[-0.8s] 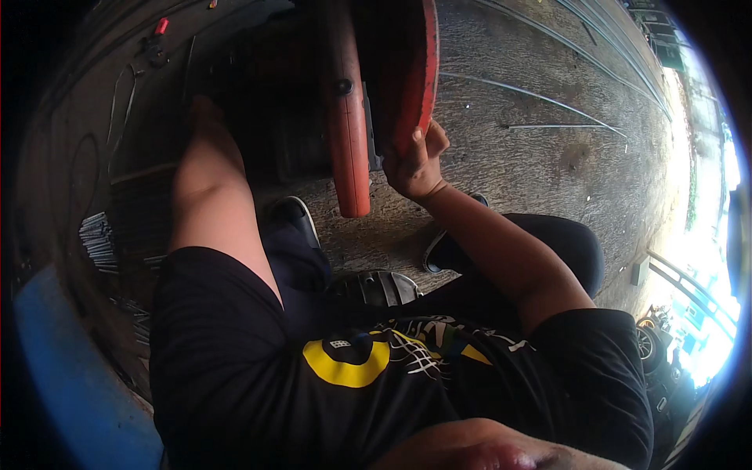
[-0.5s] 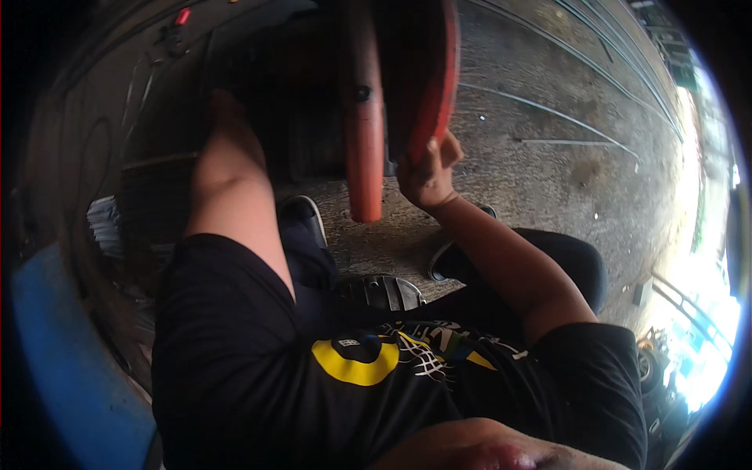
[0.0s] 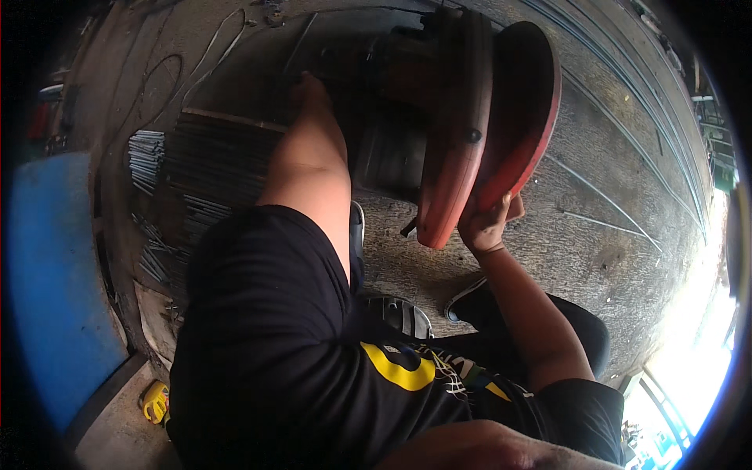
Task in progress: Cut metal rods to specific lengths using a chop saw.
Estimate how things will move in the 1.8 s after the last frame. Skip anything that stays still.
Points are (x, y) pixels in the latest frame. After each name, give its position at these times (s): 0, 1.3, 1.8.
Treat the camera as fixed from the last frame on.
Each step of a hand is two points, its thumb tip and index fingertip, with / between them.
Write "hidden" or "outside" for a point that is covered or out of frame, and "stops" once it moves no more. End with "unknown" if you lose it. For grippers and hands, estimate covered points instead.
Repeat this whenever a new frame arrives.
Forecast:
left hand: (307, 72)/(305, 81) (342, 92)/(326, 87) (287, 106)/(276, 102)

